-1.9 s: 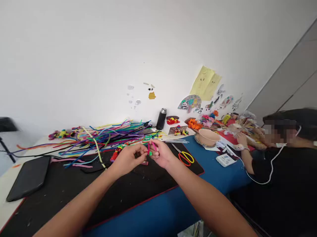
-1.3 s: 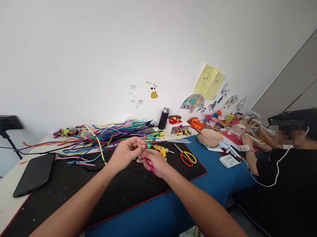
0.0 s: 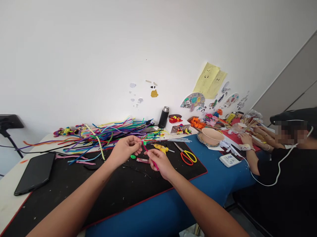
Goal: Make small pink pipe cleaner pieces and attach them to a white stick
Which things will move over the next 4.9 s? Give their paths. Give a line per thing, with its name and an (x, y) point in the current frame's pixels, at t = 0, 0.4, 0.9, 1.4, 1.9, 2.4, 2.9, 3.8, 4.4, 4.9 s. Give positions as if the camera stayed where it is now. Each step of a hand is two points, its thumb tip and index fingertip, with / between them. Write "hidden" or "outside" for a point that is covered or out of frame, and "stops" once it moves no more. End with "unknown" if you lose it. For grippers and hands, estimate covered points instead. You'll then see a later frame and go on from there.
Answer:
pink pipe cleaner with green tip: (147, 152) (144, 149) (141, 150) (139, 154) (139, 151) (142, 152) stops
left hand: (145, 144)/(141, 144) (142, 143)/(138, 145) (136, 142)/(132, 144) (135, 143)/(131, 146) (135, 139)/(132, 142) (139, 140)/(135, 143) (140, 142)/(138, 140) (137, 143)/(137, 142) stops
right hand: (147, 151)/(145, 155) (145, 149)/(144, 149) (143, 149)/(142, 149) (138, 140)/(135, 143) (135, 141)/(134, 144) (137, 141)/(136, 145) (139, 140)/(138, 145) (138, 142)/(137, 146) stops

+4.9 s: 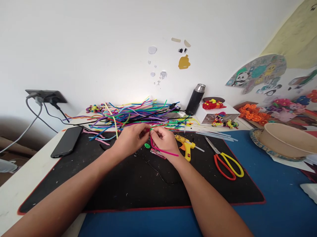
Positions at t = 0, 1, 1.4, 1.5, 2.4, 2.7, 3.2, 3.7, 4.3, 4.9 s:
pink pipe cleaner with green tip: (156, 148) (155, 148) (155, 149) (153, 146) (148, 132) (149, 133) (150, 135) (159, 126) (164, 124) (163, 125)
left hand: (148, 133)/(151, 130) (152, 129)/(150, 133) (151, 133)/(146, 134) (148, 129)/(144, 131) (142, 123)/(139, 125) (143, 124)/(140, 126) (152, 138)/(150, 138) (157, 144)/(154, 144) (160, 145)/(156, 145) (158, 138)/(154, 138)
right hand: (151, 132)/(150, 136) (150, 133)/(150, 138) (148, 133)/(149, 139) (149, 132)/(148, 137) (149, 136)/(145, 134) (148, 136)/(144, 135) (146, 135)/(143, 140) (154, 126)/(151, 133) (161, 120)/(156, 127) (159, 122)/(157, 130)

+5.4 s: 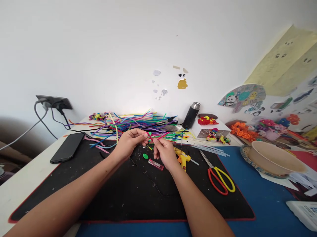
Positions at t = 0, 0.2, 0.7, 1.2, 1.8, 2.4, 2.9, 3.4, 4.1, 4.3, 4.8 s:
pink pipe cleaner with green tip: (156, 138) (155, 139) (153, 142) (154, 143) (158, 139) (157, 140) (155, 142) (152, 144) (156, 141) stops
left hand: (150, 135)/(147, 136) (149, 134)/(146, 135) (146, 137)/(144, 139) (147, 146)/(147, 148) (153, 148)/(150, 148) (152, 139)/(147, 140) (149, 140)/(147, 142) (146, 145)/(148, 148) (150, 144)/(146, 144) (149, 140)/(145, 142) (150, 144)/(146, 145)
right hand: (154, 137)/(155, 149) (153, 138)/(151, 147) (150, 142)/(150, 151) (152, 142)/(156, 152) (154, 138)/(158, 150) (152, 139)/(153, 148) (151, 143)/(153, 153) (149, 146)/(153, 154) (152, 141)/(156, 152) (150, 144)/(155, 154) (152, 140)/(155, 153)

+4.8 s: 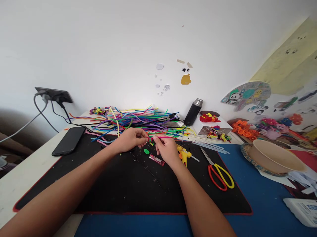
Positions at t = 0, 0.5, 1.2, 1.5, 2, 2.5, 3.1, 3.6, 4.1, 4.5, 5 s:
left hand: (152, 140)/(148, 140) (152, 141)/(148, 141) (148, 140)/(144, 140) (147, 139)/(143, 140) (149, 136)/(145, 137) (151, 141)/(147, 141) (156, 148)/(153, 148) (159, 145)/(154, 145) (156, 136)/(151, 138) (157, 138)/(154, 135) (155, 137)/(151, 135)
right hand: (154, 136)/(157, 149) (156, 134)/(156, 145) (160, 132)/(158, 142) (159, 133)/(158, 144) (153, 136)/(154, 140) (152, 137)/(157, 148) (153, 138)/(155, 146) (155, 135)/(157, 143) (154, 135)/(158, 143) (153, 136)/(157, 144) (155, 134)/(153, 139)

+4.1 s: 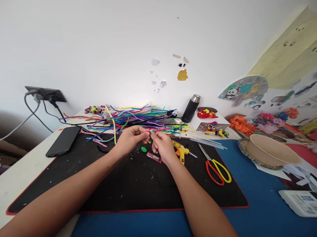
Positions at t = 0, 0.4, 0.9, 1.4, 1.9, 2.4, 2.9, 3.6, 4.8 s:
pink pipe cleaner with green tip: (156, 131) (155, 132) (155, 129) (154, 125) (154, 126) (153, 130) (155, 130) (154, 137) (155, 138)

